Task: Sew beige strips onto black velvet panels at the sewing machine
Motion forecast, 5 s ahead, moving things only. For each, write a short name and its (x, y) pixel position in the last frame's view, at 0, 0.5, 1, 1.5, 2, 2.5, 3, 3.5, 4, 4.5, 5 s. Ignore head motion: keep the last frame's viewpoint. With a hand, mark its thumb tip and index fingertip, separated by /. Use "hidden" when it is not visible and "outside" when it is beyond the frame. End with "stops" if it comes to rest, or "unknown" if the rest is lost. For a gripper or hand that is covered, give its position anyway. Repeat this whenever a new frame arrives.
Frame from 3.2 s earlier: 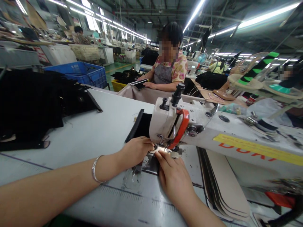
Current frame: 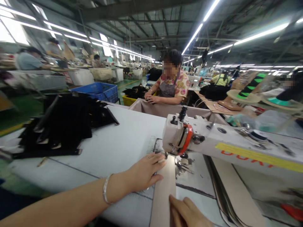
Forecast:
beige strip: (164, 194) (163, 180) (162, 196) (163, 197) (170, 200) (172, 203) (171, 202) (170, 202) (170, 197) (168, 185) (167, 171)
black velvet panel: (66, 126) (65, 125) (101, 152) (129, 179) (143, 195) (145, 198) (146, 194) (146, 193) (150, 181) (151, 168) (153, 155)
left hand: (162, 180)/(168, 165) (79, 117)/(76, 112) (110, 147)/(118, 140) (145, 152)/(144, 152) (162, 157)/(163, 159) (163, 154)/(164, 156) (161, 170)/(165, 166) (162, 167)/(167, 165) outside/(168, 219) (153, 207)/(165, 207) (159, 181)/(166, 183)

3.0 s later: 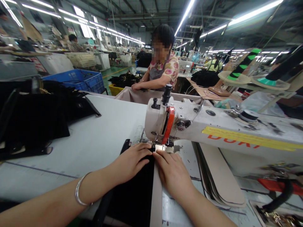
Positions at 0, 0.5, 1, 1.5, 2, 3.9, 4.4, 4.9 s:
beige strip: (157, 192) (157, 192) (157, 187) (155, 176) (154, 162) (156, 146) hidden hidden
black velvet panel: (131, 188) (130, 186) (132, 174) (133, 160) (137, 146) (139, 129) (141, 114) (144, 100)
left hand: (149, 160)/(153, 155) (149, 158)/(155, 154) outside/(153, 210) (138, 200)/(151, 198) (145, 172)/(153, 173) (149, 146)/(153, 150) unknown
right hand: (161, 165)/(154, 153) (162, 165)/(155, 152) (162, 165)/(154, 153) (162, 164)/(154, 153) (162, 165)/(154, 154) (162, 163)/(155, 149) (164, 162)/(156, 156) (216, 171)/(223, 160)

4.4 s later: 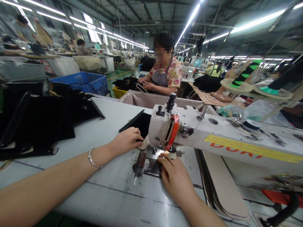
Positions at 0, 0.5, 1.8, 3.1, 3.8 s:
black velvet panel: (144, 119) (147, 105) hidden hidden hidden
beige strip: hidden hidden outside (204, 192) (188, 193)
stack of beige strips: (222, 184) (222, 184) (222, 184) (215, 193) (227, 191)
right hand: (165, 168)/(157, 161) (218, 180)/(226, 168) outside (230, 207)/(227, 187) (227, 210)/(224, 191)

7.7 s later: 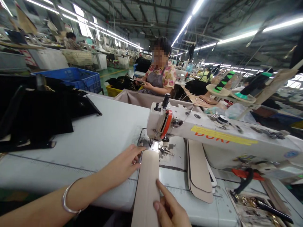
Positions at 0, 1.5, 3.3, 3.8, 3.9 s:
beige strip: (147, 189) (148, 180) (147, 185) (147, 181) (147, 180)
left hand: (142, 165)/(147, 150) (147, 156)/(152, 151) (138, 185)/(129, 201) (146, 159)/(153, 151) (147, 158)/(153, 151)

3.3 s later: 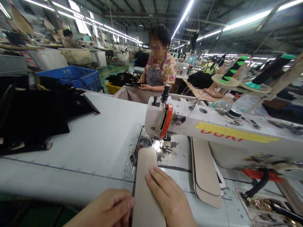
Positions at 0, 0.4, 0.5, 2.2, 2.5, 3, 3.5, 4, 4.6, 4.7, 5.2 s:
beige strip: (148, 189) (148, 184) (148, 183) hidden (150, 169) (147, 182) (153, 182) stops
black velvet panel: (36, 112) (36, 112) (36, 112) (29, 117) (30, 117) (112, 157) (127, 181) (130, 181) stops
left hand: (137, 190)/(129, 207) (147, 159)/(154, 150) (147, 158)/(154, 150) (21, 113)/(3, 110) (15, 101)/(4, 100) (129, 136)/(128, 131) (145, 145)/(148, 145) (147, 143)/(153, 142) (147, 157)/(151, 150) (147, 156)/(151, 149) (148, 154)/(153, 150)
right hand: (155, 192)/(145, 178) (159, 171)/(149, 161) (159, 170)/(150, 161) unknown

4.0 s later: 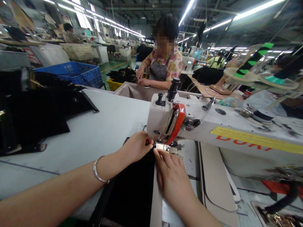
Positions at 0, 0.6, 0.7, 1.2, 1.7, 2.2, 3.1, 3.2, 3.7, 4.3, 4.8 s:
beige strip: (157, 189) (157, 191) (158, 191) (158, 190) (157, 185) (157, 188) (158, 168) (158, 168) (159, 162) (159, 155) (159, 152)
black velvet panel: (130, 188) (130, 190) (130, 190) (130, 188) (135, 173) (135, 174) (137, 159) (137, 159) (138, 155) (139, 146) (140, 141)
left hand: (150, 145)/(155, 144) (149, 161)/(153, 153) (149, 160)/(154, 152) (150, 158)/(155, 154) (138, 218)/(151, 211) (136, 220)/(146, 216) (141, 196)/(150, 193) (138, 195)/(148, 195) (138, 191)/(150, 192) (143, 174)/(152, 175) (143, 171)/(151, 170)
right hand: (162, 167)/(155, 150) (162, 167)/(154, 153) (163, 167)/(154, 152) (163, 167)/(155, 151) (163, 188)/(153, 174) (164, 190)/(153, 177) (164, 194)/(154, 180) (164, 194)/(154, 181) (164, 194)/(152, 182) (164, 189)/(154, 182) (163, 184)/(153, 171)

